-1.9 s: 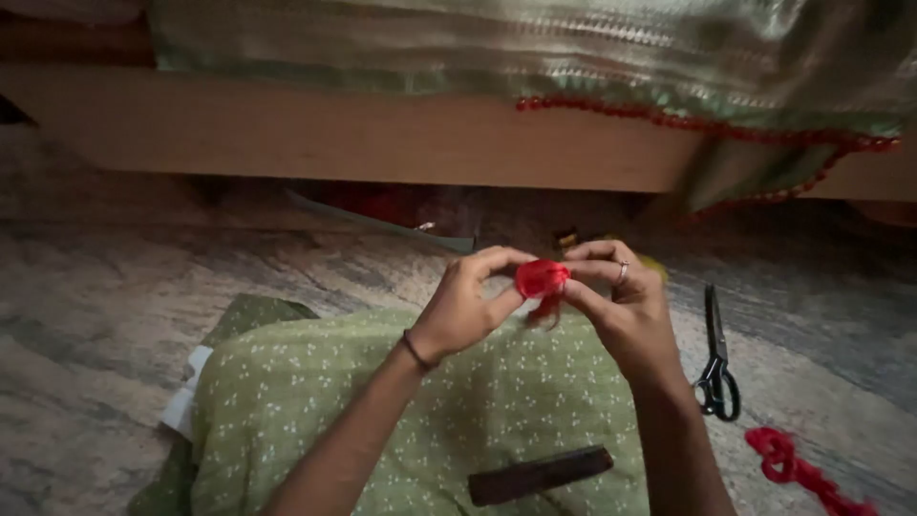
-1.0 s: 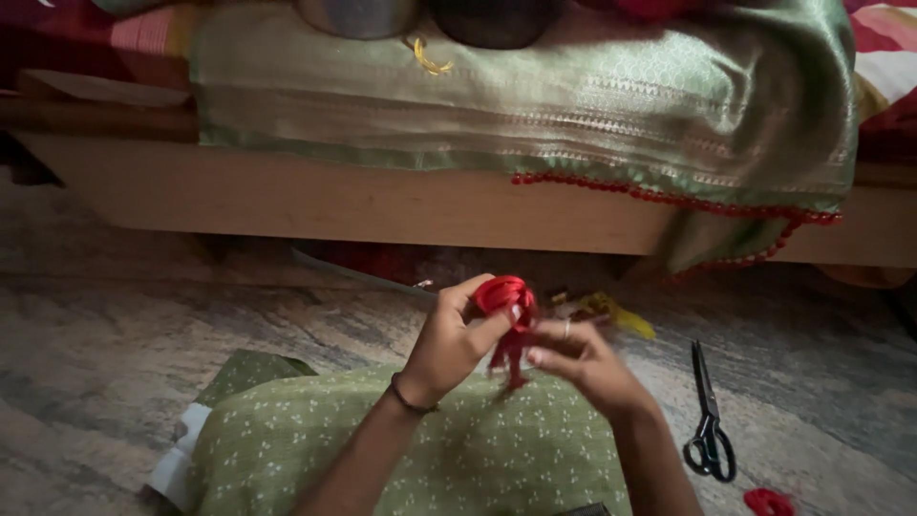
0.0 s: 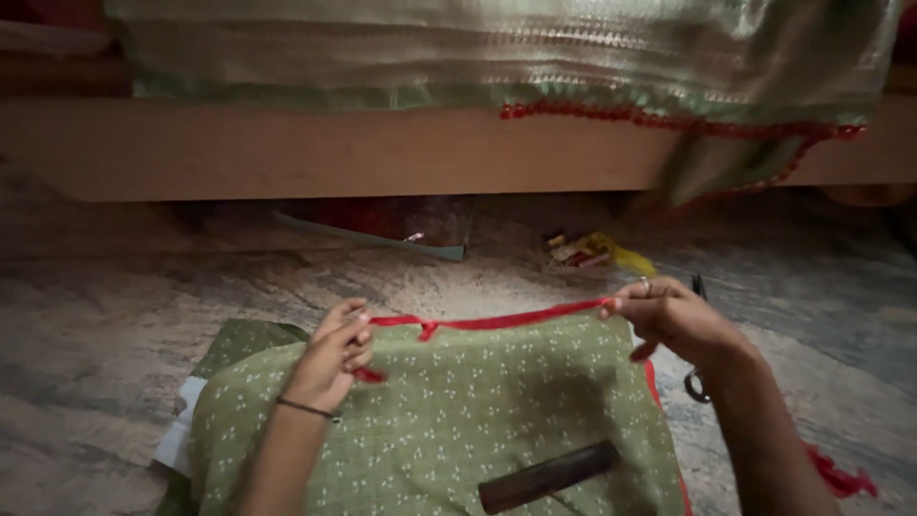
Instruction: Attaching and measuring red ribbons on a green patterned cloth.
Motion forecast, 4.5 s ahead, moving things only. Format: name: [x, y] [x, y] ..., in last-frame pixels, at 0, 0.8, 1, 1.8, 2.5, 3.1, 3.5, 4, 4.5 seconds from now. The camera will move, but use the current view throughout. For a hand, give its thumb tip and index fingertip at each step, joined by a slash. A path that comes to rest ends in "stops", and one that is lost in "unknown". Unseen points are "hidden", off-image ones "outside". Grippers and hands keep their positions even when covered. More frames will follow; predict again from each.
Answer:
smooth red thread skein: [480, 322] [580, 261] [552, 284] [459, 371] [462, 372] [459, 371] [455, 375] [461, 381] [426, 348]
dark brown comb: [549, 477] [549, 477] [549, 477] [561, 434] [681, 324] [658, 334] [636, 336] [572, 435] [572, 435]
left hand: [361, 316]/[363, 304] [588, 307]/[586, 243] [546, 325]/[542, 323] [435, 359]/[431, 354] [437, 360]/[434, 352] [431, 362]/[430, 353] [427, 367]/[428, 359] [432, 372]/[432, 363] [382, 323]/[379, 316]
right hand: [614, 305]/[605, 315] [567, 239]/[566, 250] [617, 249]/[617, 265] [544, 436]/[536, 429] [670, 344]/[674, 326] [656, 357]/[652, 329] [643, 356]/[630, 324] [566, 435]/[552, 416] [512, 356]/[502, 358]

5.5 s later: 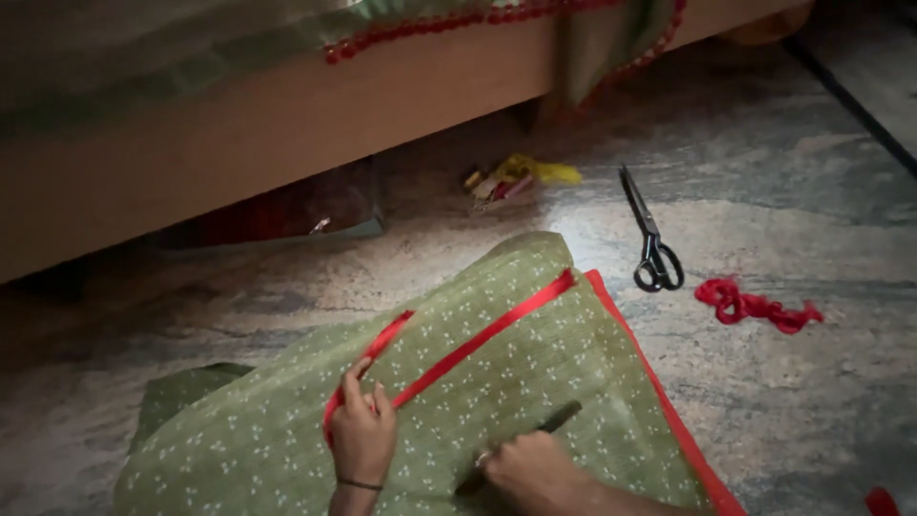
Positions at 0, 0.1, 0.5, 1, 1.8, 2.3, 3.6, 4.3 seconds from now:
smooth red thread skein: [404, 396] [402, 391] [406, 392] [412, 389] [408, 388] [395, 395] outside outside
dark brown comb: [521, 444] [514, 422] [468, 374] [615, 293] [554, 425] [534, 465] stops
left hand: [380, 386]/[366, 358] [378, 385]/[363, 359] [380, 386]/[364, 363] [384, 383]/[372, 358] [377, 373]/[368, 342] [350, 376]/[343, 365] unknown
right hand: [503, 469]/[501, 457] [521, 454]/[498, 432] [496, 424]/[496, 406] [619, 336]/[605, 296] [589, 417]/[568, 396] [468, 382]/[451, 375] [371, 394]/[374, 406] [428, 406]/[423, 412]

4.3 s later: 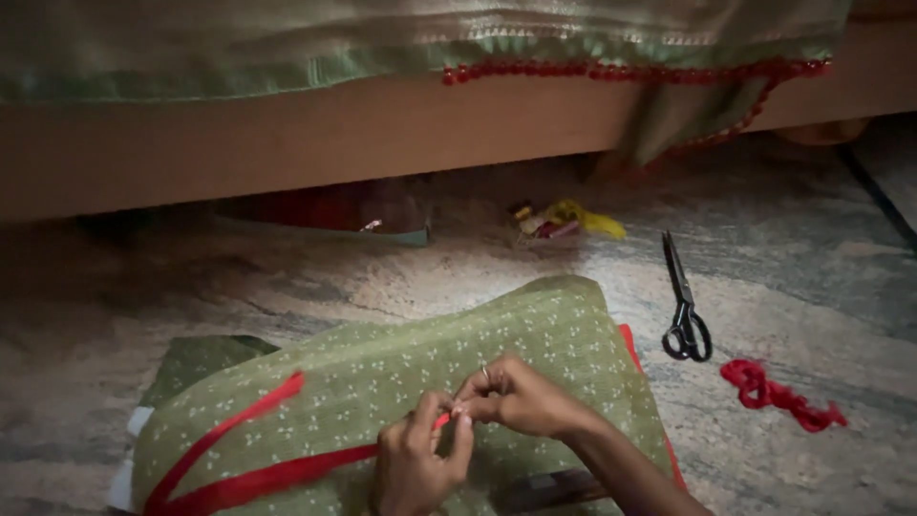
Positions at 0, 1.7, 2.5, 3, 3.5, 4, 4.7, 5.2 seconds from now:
smooth red thread skein: [244, 487] [282, 405] [287, 401] [279, 404] [292, 462] [199, 493] [186, 502] [197, 499]
yellow thread skein: [596, 224] [599, 214] [744, 163] [653, 213] stops
long metal needle: hidden hidden hidden hidden hidden [449, 335] [462, 370] [462, 373]
left hand: [461, 414]/[446, 403] [471, 416]/[469, 414] [476, 408]/[476, 402] [488, 415]/[493, 410] [484, 372]/[482, 369] [414, 366]/[422, 358] [415, 382]/[423, 373] [414, 380]/[420, 374]
right hand: [463, 413]/[456, 417] [543, 258]/[542, 252] [686, 165]/[684, 162] [534, 245]/[539, 237] [560, 216]/[555, 225] [460, 337]/[456, 337] [456, 375]/[457, 372] [451, 375]/[451, 373]

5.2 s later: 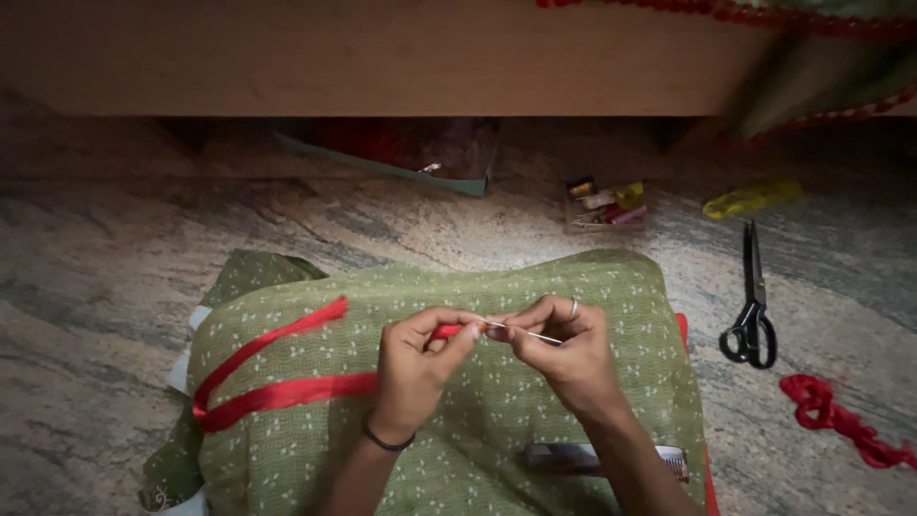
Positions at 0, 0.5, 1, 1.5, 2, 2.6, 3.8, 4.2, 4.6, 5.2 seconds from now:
smooth red thread skein: [265, 397] [267, 399] [264, 400] [263, 404] [260, 397] [272, 399] [266, 405] [261, 396] [267, 396] [289, 395]
long metal needle: [523, 331] [493, 323] [472, 323] [478, 354] [471, 332] [510, 344] hidden hidden hidden hidden
left hand: [473, 329]/[480, 324] [462, 316]/[472, 312] [442, 311]/[456, 311] [445, 317]/[456, 318] [437, 319]/[444, 319] [438, 282]/[485, 296] [470, 309]/[470, 314] [498, 319]/[485, 283] [513, 342]/[488, 313] [481, 285]/[483, 293]
right hand: [511, 331]/[512, 329] [497, 326]/[500, 329] [478, 326]/[478, 324] [470, 329]/[467, 305] [457, 324]/[451, 318] [503, 314]/[496, 319] [498, 319]/[491, 311] [506, 304]/[499, 299] [505, 309]/[496, 312] [508, 309]/[497, 310]

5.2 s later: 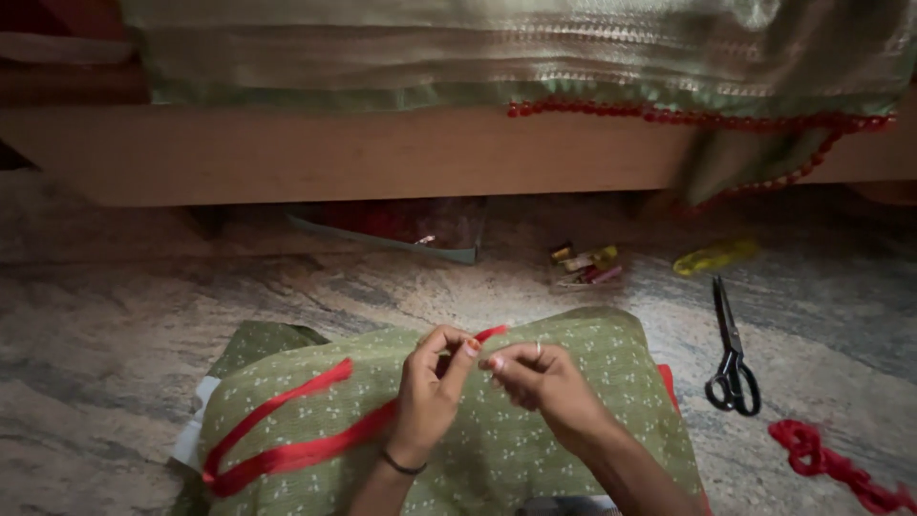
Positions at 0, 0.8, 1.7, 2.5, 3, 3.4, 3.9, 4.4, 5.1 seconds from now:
smooth red thread skein: [294, 456] [472, 337] outside [853, 355] stops
tangled red thread skein: [834, 463] [834, 463] [834, 463] [831, 447] [832, 391] [637, 381] [569, 370] [575, 380] [551, 380]
long metal needle: hidden [558, 321] hidden [808, 373] [808, 373] hidden hidden hidden hidden
left hand: [469, 345]/[471, 353] [340, 353]/[350, 348] unknown
right hand: [495, 366]/[485, 368] [562, 333]/[561, 334] outside [792, 453]/[799, 455] [743, 395]/[745, 381] [665, 421]/[656, 398] [642, 366]/[630, 356] [514, 381]/[509, 392] [501, 378]/[494, 360]

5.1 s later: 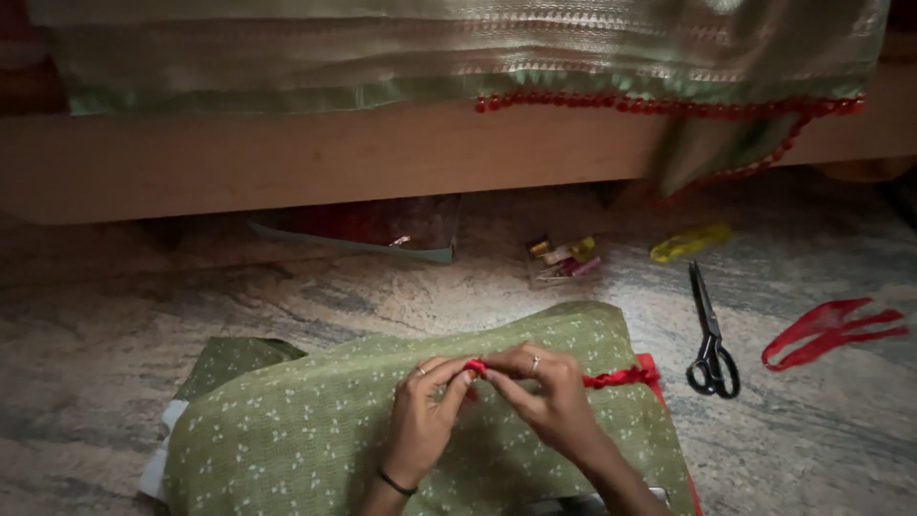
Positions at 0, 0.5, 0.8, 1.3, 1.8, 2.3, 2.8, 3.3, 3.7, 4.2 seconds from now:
tangled red thread skein: [545, 377] [547, 382] [543, 383] [537, 388] [521, 388] [506, 381] [511, 385] [514, 389] [510, 366] [425, 379]
left hand: [466, 374]/[472, 364] [466, 372]/[464, 360] [466, 385]/[466, 379] [467, 374]/[464, 372] [455, 374]/[453, 369] [441, 365]/[449, 351] [460, 382]/[456, 368] [448, 372]/[451, 359] [473, 391]/[483, 385] [312, 363]/[332, 338]
right hand: [493, 376]/[485, 359] [481, 379]/[480, 364] [484, 376]/[479, 368] [483, 374]/[478, 365] [486, 363]/[477, 361] [472, 395]/[475, 385] [478, 363]/[473, 359] [485, 392]/[479, 378] [507, 339]/[505, 309] [523, 377]/[513, 391]

